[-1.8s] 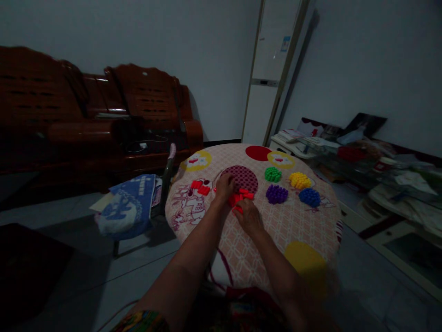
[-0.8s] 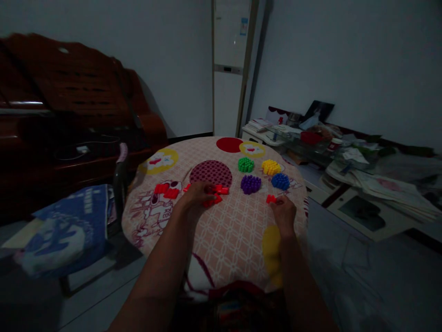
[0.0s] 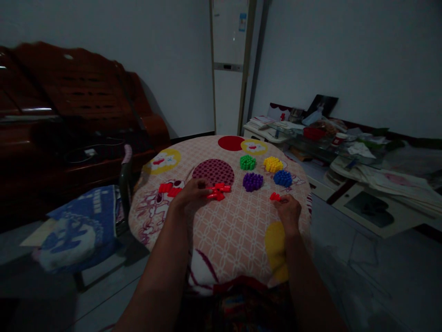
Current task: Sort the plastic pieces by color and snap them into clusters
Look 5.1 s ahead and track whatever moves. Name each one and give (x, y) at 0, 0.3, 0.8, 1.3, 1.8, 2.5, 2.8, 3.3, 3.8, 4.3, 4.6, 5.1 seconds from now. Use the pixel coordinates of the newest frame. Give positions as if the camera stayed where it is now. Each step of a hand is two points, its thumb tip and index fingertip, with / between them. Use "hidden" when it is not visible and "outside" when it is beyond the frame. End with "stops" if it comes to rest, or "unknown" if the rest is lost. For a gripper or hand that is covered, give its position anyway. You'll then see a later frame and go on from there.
red plastic piece: (225, 188) (225, 188) (225, 188) (225, 188) (225, 188) (225, 188) (225, 188) (225, 188) (225, 188) (227, 191) (229, 192) (264, 200)
red plastic piece: (215, 192) (238, 189) hidden hidden hidden hidden hidden hidden hidden hidden hidden hidden
red plastic piece: hidden hidden (193, 188) (193, 188) (193, 188) (212, 184) (220, 182) (235, 179) hidden hidden hidden hidden
left hand: (213, 191)/(211, 190) (239, 188)/(238, 188) (267, 200)/(270, 199) (268, 200)/(271, 197) (229, 181)/(231, 179) (206, 179)/(201, 174) (198, 189)/(198, 188) (234, 179)/(234, 178) (266, 202)/(269, 201) (246, 183)/(245, 181) (229, 189)/(224, 190) (260, 202)/(265, 198)

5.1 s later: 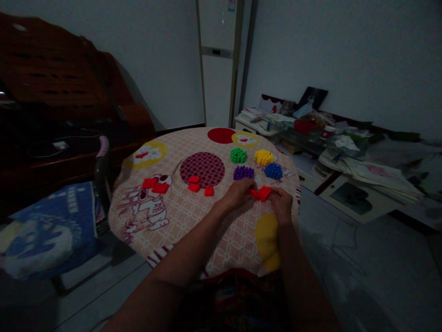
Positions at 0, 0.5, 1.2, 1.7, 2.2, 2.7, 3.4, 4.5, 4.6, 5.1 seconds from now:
red plastic piece: hidden hidden hidden hidden hidden (205, 171) (214, 170) stops
left hand: (251, 196)/(255, 192) (256, 200)/(258, 192) (256, 201)/(261, 196) (235, 183)/(238, 172) (170, 177)/(164, 175) (201, 171)/(202, 168) (247, 193)/(248, 186) (256, 197)/(261, 191) (256, 198)/(261, 192) (193, 178)/(190, 167)

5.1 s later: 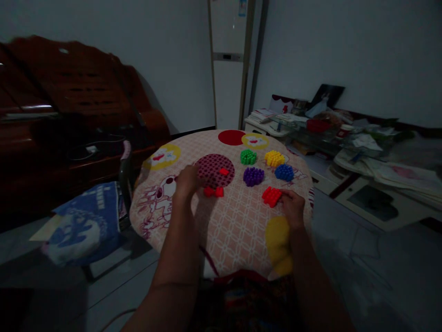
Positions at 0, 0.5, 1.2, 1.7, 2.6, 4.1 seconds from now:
left hand: (205, 179)/(202, 169) (195, 184)/(194, 184) (285, 198)/(285, 194) (288, 200)/(287, 198) (225, 189)/(221, 187) (273, 207)/(274, 199)
right hand: (283, 197)/(278, 192) (284, 197)/(278, 191) (293, 194)/(288, 189) stops

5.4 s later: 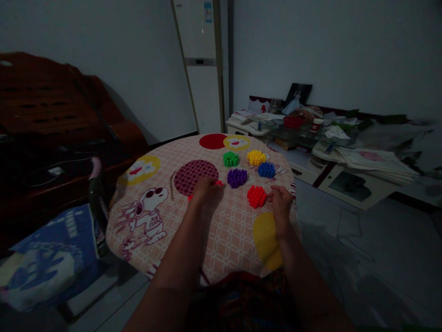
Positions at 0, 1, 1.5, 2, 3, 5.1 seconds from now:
red plastic piece cluster: (257, 196) (257, 196) (257, 196) (257, 196) (257, 196) (247, 193)
red plastic piece: (219, 184) (230, 195) (245, 195) hidden hidden hidden
red plastic piece: (190, 198) (190, 198) (190, 198) (190, 198) (243, 187) hidden
left hand: (220, 186)/(217, 191) (229, 197)/(228, 198) (248, 203)/(248, 197) (204, 184)/(202, 184) (244, 189)/(245, 191) (269, 202)/(268, 198)

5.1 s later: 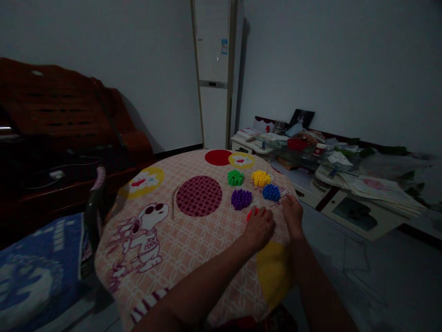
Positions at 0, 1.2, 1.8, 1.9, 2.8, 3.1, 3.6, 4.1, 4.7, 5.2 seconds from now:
red plastic piece cluster: (251, 216) (187, 191) hidden hidden hidden hidden hidden hidden hidden hidden
yellow plastic piece cluster: (261, 179) (258, 180) (196, 198) hidden hidden hidden hidden hidden hidden hidden
pile of mixed plastic pieces: hidden (197, 199) (196, 204) (194, 205) (195, 199) (191, 199) (190, 201) (189, 204) (182, 200) (184, 197)
left hand: (275, 230)/(273, 225) (177, 186)/(166, 187) (187, 180)/(186, 177) (184, 178)/(184, 174) (189, 213)/(196, 196) (175, 194)/(173, 180) (176, 223)/(171, 197) (186, 194)/(188, 175) (219, 214)/(221, 207) (178, 186)/(180, 185)

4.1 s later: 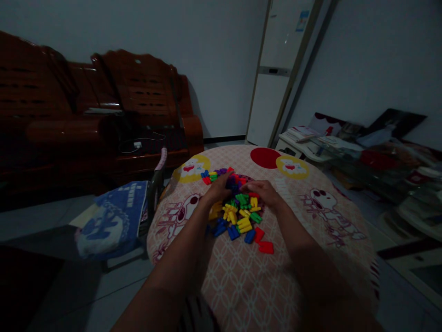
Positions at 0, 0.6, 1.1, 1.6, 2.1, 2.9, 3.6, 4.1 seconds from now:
pile of mixed plastic pieces: (233, 208) (226, 201) (228, 198) (227, 197) (215, 198) stops
blue plastic piece: hidden hidden hidden hidden hidden (259, 187) (314, 193) hidden
left hand: (228, 192)/(234, 172) (260, 227)/(263, 220) (223, 182)/(225, 182) (223, 189)/(224, 182) (227, 190)/(228, 183) (259, 184)/(258, 190) (248, 186)/(251, 184) (241, 182)/(244, 179)
right hand: (247, 187)/(243, 189) (272, 184)/(270, 186) (261, 187)/(256, 181) (258, 190)/(254, 183) (258, 191)/(255, 183) (262, 187)/(259, 185) (319, 193)/(317, 193) (312, 185)/(314, 180)

